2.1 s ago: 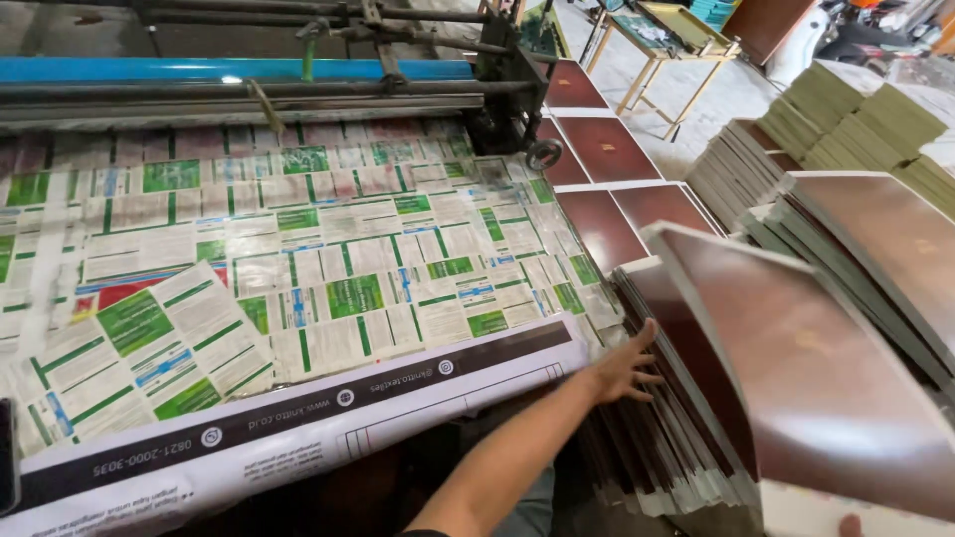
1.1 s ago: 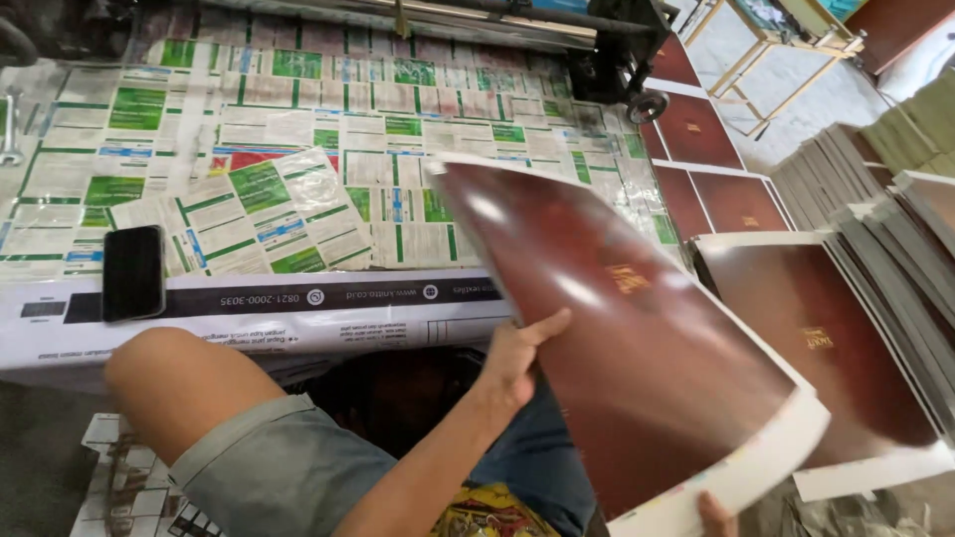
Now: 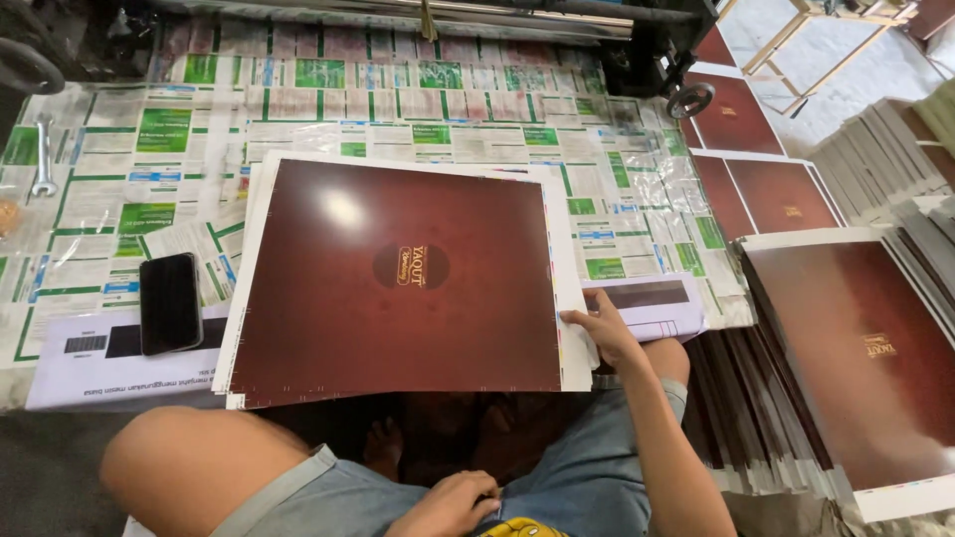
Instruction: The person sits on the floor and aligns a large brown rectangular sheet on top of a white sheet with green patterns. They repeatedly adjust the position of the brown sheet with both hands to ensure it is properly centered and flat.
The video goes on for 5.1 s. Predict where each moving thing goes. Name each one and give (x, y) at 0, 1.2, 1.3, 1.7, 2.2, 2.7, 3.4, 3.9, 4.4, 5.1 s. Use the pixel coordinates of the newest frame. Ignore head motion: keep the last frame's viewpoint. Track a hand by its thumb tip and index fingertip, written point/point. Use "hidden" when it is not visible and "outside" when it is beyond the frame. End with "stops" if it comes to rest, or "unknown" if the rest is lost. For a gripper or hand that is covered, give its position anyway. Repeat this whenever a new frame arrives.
stack of glossy brown printed sheets: (410, 276) (427, 281) (426, 283) (423, 295) (415, 298) (416, 293) (425, 297) (435, 316) (430, 303) (427, 288)
left hand: (498, 507)/(493, 502) (386, 405)/(414, 407) (388, 408)/(414, 408) (392, 415)/(408, 407) (378, 419)/(396, 415) (374, 409)/(397, 389) (340, 429)/(356, 410) (359, 430)/(376, 424) (357, 416)/(384, 408) (364, 402)/(386, 398)
right hand: (565, 314)/(576, 295) (376, 184)/(395, 166) (378, 181)/(396, 166) (373, 192)/(393, 171) (365, 202)/(382, 179) (356, 204)/(373, 163) (282, 232)/(308, 172) (385, 279)/(411, 210) (599, 362)/(614, 362) (588, 337)/(615, 327)

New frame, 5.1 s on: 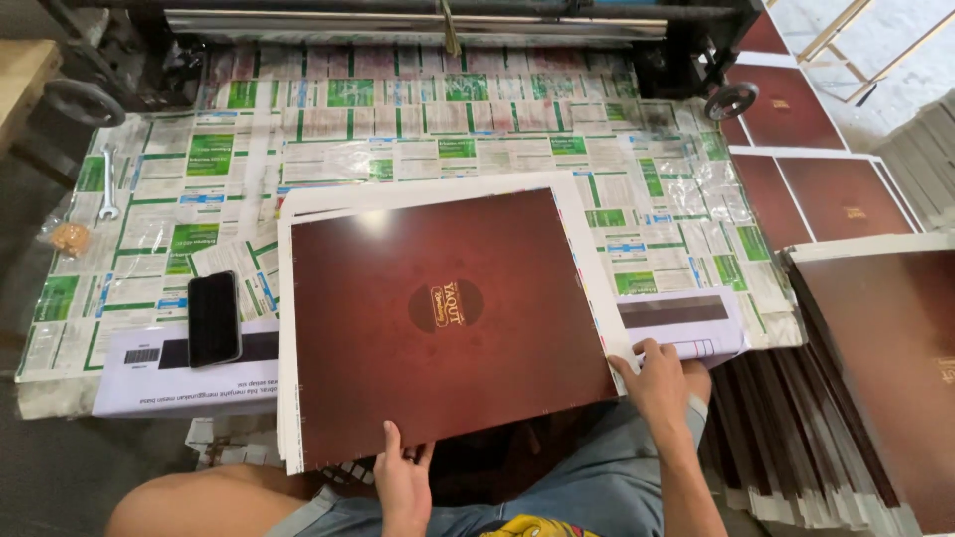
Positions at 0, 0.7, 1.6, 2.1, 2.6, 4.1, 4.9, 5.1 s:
stack of glossy brown printed sheets: (446, 310) (449, 325) (441, 335) (445, 330) (448, 332) (443, 291) (446, 204) (447, 197)
left hand: (383, 423)/(406, 420) (393, 441)/(402, 426) (399, 445)/(411, 433) (404, 442)/(417, 419) (410, 438)/(422, 416) (392, 401)/(414, 366) (406, 284)/(425, 264) (412, 273)/(430, 255)
right hand: (612, 362)/(640, 351) (383, 223)/(397, 193) (388, 233)/(419, 190) (392, 227)/(424, 183) (366, 227)/(399, 186) (751, 392)/(760, 395) (726, 378)/(727, 371) (690, 354)/(695, 342)

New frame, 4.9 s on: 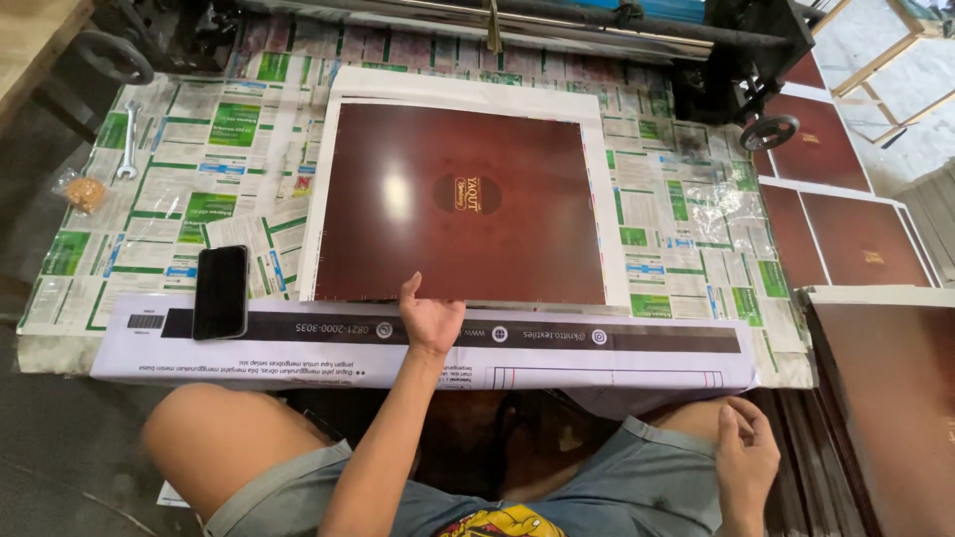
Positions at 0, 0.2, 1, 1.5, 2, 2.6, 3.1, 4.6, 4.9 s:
stack of glossy brown printed sheets: (466, 197) (461, 187) (451, 174) (379, 153) stops
glossy brown printed sheet: hidden hidden hidden (457, 152) (457, 116) (461, 74) outside stops
left hand: (416, 275)/(437, 255) (423, 264)/(443, 247) (442, 264)/(461, 272) (441, 319)/(433, 270) (443, 307)/(426, 263) (431, 289)/(428, 258) (423, 270)/(424, 254) (436, 278)/(437, 253) (426, 274)/(436, 251)
right hand: (728, 408)/(729, 400) (695, 380)/(701, 368) (502, 274)/(488, 235) (489, 255)/(484, 224) (463, 240)/(480, 197) (460, 182)/(478, 144) (461, 293)/(469, 241) (469, 232)/(484, 191) (469, 225)/(486, 183)

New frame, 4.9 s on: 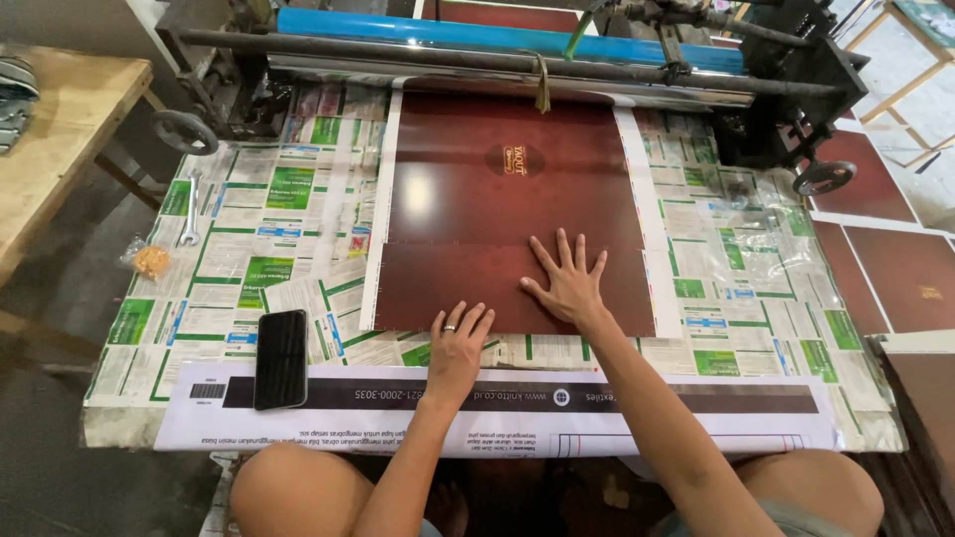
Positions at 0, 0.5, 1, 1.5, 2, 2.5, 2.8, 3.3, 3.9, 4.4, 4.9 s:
glossy brown printed sheet: (515, 161) (517, 137) (519, 123) (519, 123) hidden hidden hidden hidden hidden hidden hidden
glossy brown printed sheet: hidden hidden hidden (532, 227) (521, 218) (517, 183) (516, 166) (508, 147) (512, 126) (512, 126) hidden
glossy brown printed sheet: hidden hidden hidden hidden hidden hidden hidden hidden hidden (520, 239) (509, 221)
left hand: (479, 336)/(489, 312) (476, 333)/(484, 309) (485, 333)/(489, 315) (515, 357)/(510, 327) (511, 354)/(508, 329) (510, 353)/(509, 328) (509, 354)/(510, 328) (499, 350)/(507, 328) (491, 339)/(496, 315) (520, 356)/(523, 333) (519, 361)/(518, 333)
right hand: (520, 282)/(534, 238) (516, 247)/(531, 207) (526, 363)/(530, 305) (561, 315)/(545, 291) (535, 321)/(535, 289) (519, 294)/(533, 254) (519, 280)/(534, 238) (516, 257)/(530, 216) (524, 333)/(537, 284) (574, 302)/(563, 281) (529, 344)/(540, 302)

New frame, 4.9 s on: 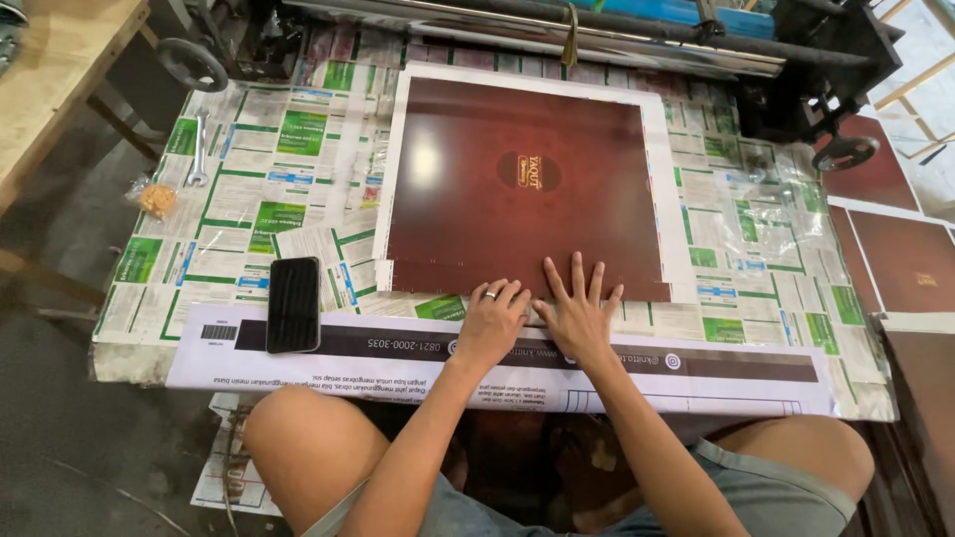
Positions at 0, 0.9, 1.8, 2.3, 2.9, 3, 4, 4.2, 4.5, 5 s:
glossy brown printed sheet: (528, 173) (530, 106) outside outside outside outside outside outside outside hidden
glossy brown printed sheet: hidden hidden hidden (564, 176) (556, 163) (553, 155) (544, 88) (557, 82) (565, 76) (565, 76)
left hand: (525, 318)/(525, 291) (525, 319)/(528, 293) (496, 294)/(506, 270) (536, 315)/(533, 285) (522, 308)/(523, 303) (522, 308)/(522, 300) (524, 320)/(527, 290) (515, 305)/(507, 264) (501, 294)/(504, 268) (534, 331)/(526, 296)
right hand: (534, 303)/(548, 262) (532, 223)/(549, 182) (525, 325)/(534, 266) (565, 268)/(557, 248) (536, 288)/(551, 248) (535, 278)/(550, 238) (533, 208)/(552, 167) (531, 230)/(554, 188) (552, 305)/(556, 264) (562, 289)/(559, 253)

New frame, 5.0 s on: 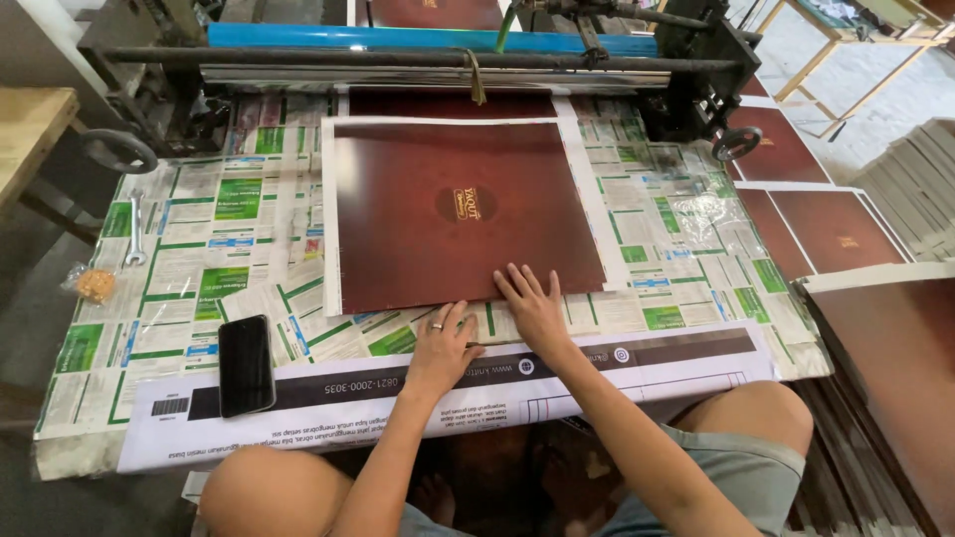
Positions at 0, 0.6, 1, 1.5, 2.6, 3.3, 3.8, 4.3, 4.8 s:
glossy brown printed sheet: (466, 206) (464, 175) (466, 161) (463, 136) (460, 111) hidden hidden hidden hidden
glossy brown printed sheet: hidden hidden hidden hidden (475, 213) (455, 181) (453, 145) (456, 129) (455, 117)
left hand: (485, 350)/(472, 317) (480, 346)/(474, 327) (469, 334)/(456, 300) (467, 330)/(455, 300) (472, 327)/(476, 311) (481, 334)/(471, 307) (480, 337)/(469, 307) (479, 337)/(469, 307) (437, 315)/(425, 285)
right hand: (508, 305)/(498, 272) (483, 284)/(492, 245) (480, 267)/(491, 228) (475, 241)/(487, 203) (532, 281)/(509, 262) (480, 295)/(489, 251) (474, 251)/(484, 210) (468, 234)/(481, 193) (472, 297)/(482, 249)

